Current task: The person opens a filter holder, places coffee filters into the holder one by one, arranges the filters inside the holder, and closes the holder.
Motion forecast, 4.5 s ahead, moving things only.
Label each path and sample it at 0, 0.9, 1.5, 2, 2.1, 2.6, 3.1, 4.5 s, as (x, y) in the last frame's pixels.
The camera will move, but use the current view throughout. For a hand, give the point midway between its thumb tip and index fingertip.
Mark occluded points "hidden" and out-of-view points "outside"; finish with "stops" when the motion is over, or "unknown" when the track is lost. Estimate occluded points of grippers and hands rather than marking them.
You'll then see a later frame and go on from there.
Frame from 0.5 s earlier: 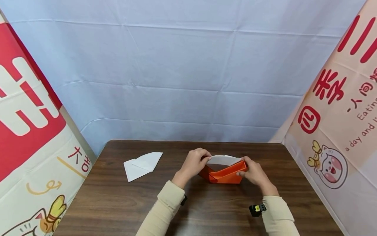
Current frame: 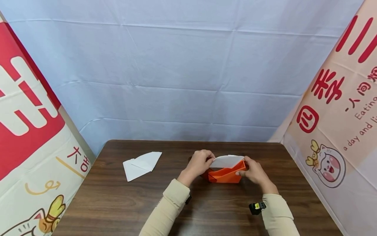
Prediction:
left hand: (219, 160) (222, 164) (221, 167) (221, 169) (221, 169) (221, 169) (229, 170) (208, 163)

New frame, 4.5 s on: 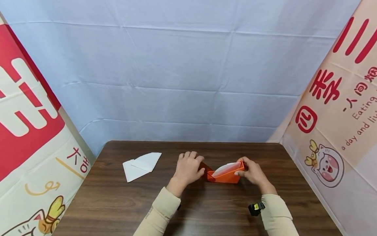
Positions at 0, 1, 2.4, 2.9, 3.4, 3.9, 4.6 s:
left hand: (207, 163) (184, 160) (154, 160) (149, 162) (149, 167) stops

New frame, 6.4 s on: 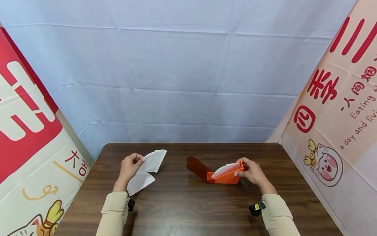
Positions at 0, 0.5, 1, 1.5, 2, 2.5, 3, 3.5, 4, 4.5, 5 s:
white paper coffee filter: (153, 161) (156, 159) (161, 158) (168, 150) (176, 148) (180, 146) (186, 145) (193, 146) (202, 149) (208, 152) (212, 154)
left hand: (149, 159) (151, 155) (155, 155) (162, 152) (169, 151) (173, 148) (180, 147) (186, 147) (195, 149) (201, 152) (205, 154)

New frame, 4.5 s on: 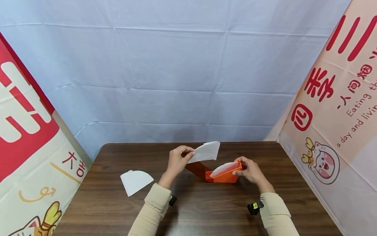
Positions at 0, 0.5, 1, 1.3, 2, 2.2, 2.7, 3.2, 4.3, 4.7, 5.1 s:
white paper coffee filter: (206, 151) (210, 153) (214, 155) (216, 155) (220, 158) (222, 158) (224, 160) (225, 162) (228, 164) stops
left hand: (199, 152) (203, 154) (207, 156) (209, 157) (214, 159) (215, 160) (217, 161) (219, 162) (222, 165) (219, 167) (219, 168)

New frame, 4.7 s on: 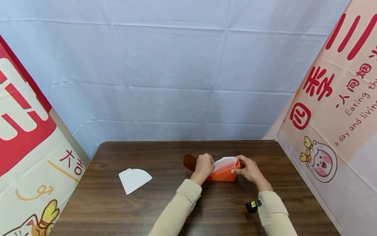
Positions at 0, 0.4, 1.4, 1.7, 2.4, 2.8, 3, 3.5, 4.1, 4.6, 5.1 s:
left hand: (217, 165) (218, 166) (218, 166) (218, 167) (225, 166) (223, 168) (219, 169) (210, 168) (201, 170) (192, 167) (183, 168)

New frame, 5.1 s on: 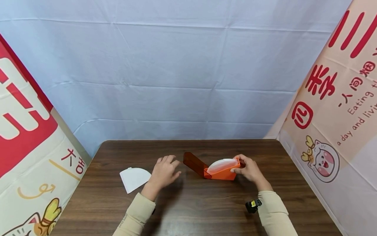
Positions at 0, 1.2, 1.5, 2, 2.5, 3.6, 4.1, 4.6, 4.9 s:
left hand: (184, 167) (167, 168) (163, 169) (157, 169) (148, 171) (142, 171) (137, 169) (137, 162) (139, 162)

